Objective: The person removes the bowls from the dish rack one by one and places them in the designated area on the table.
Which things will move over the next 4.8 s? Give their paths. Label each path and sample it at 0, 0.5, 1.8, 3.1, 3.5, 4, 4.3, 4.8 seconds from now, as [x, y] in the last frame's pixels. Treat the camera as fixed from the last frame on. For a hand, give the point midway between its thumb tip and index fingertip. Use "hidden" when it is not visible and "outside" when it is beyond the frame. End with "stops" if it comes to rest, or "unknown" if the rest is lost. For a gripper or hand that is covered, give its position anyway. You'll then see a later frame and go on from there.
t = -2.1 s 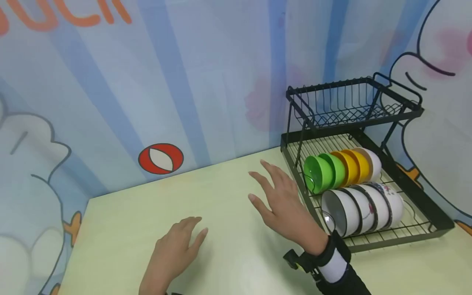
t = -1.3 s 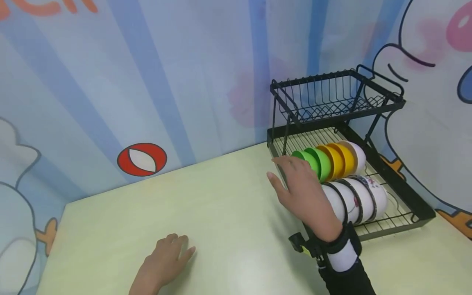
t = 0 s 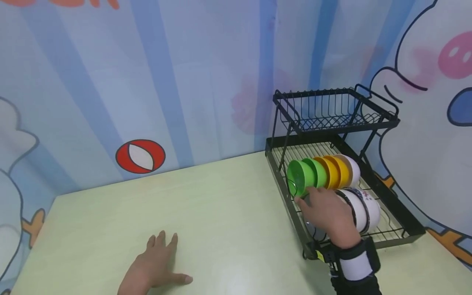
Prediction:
white bowl with dark rim: [319, 223] [319, 219] [316, 215] [311, 214] [309, 214] [307, 216] [306, 214] [298, 210]
right hand: [295, 195] [298, 206] [293, 202] [296, 200] [289, 201] [290, 202] [290, 204] [283, 201]

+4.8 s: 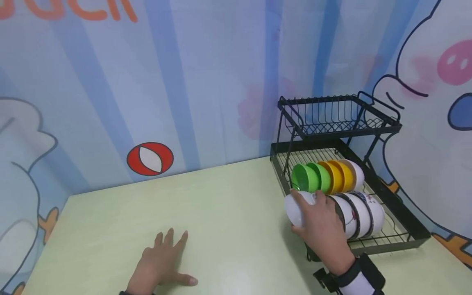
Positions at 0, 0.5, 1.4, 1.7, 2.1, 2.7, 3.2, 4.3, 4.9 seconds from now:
white bowl with dark rim: [302, 210] [299, 200] [281, 190] [269, 186] [257, 189] [250, 191] [246, 193] [235, 198] [229, 205]
right hand: [287, 203] [287, 194] [278, 171] [271, 167] [265, 172] [260, 176] [254, 180] [248, 188] [242, 193]

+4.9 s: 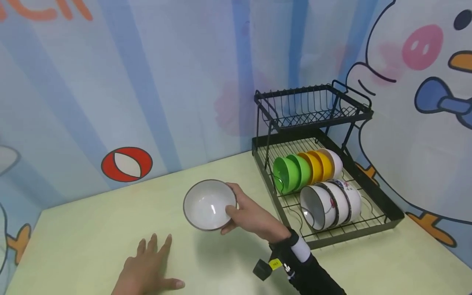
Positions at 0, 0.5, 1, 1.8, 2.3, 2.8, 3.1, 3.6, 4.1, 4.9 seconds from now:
white bowl with dark rim: [210, 206] [204, 211] [195, 223] [189, 232] [188, 235] [187, 237] [187, 238] [185, 235] stops
right hand: [223, 192] [218, 196] [209, 208] [203, 216] [202, 219] [201, 222] [201, 223] [197, 220] [197, 217] [214, 205]

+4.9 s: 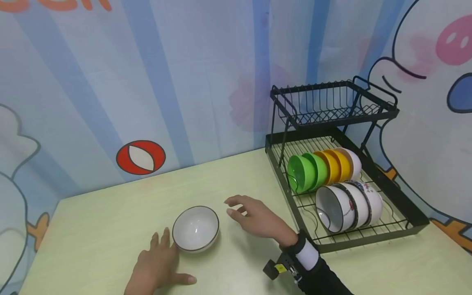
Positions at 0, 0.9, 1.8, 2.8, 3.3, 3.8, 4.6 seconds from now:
right hand: [227, 202] [238, 193] [262, 177] [289, 169] [298, 169] [298, 176] [312, 191]

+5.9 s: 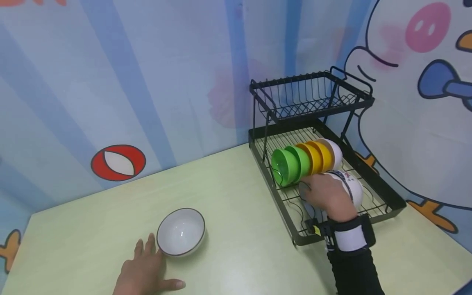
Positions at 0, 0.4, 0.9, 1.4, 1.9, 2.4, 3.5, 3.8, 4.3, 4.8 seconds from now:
white bowl with dark rim: [316, 199] [312, 198] [310, 196] [308, 197] [306, 197] [304, 197] [290, 177] [290, 176] [284, 173] [280, 172]
right hand: [299, 189] [293, 193] [294, 192] [292, 191] [289, 190] [292, 195] [282, 170] [285, 162] [288, 161] [288, 156]

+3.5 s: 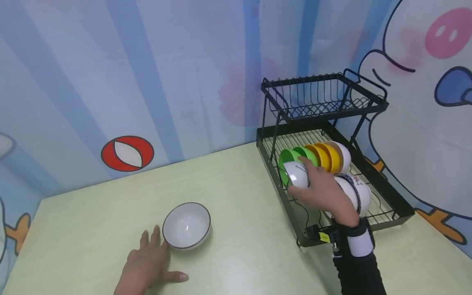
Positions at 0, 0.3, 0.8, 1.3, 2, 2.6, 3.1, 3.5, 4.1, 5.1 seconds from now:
white bowl with dark rim: [299, 177] [299, 177] [292, 173] [289, 172] [278, 177] [266, 182] [253, 188] [244, 190] [231, 195] [213, 201]
right hand: [290, 170] [294, 162] [297, 161] [297, 156] [285, 162] [275, 167] [262, 173] [255, 176] [243, 182] [227, 188]

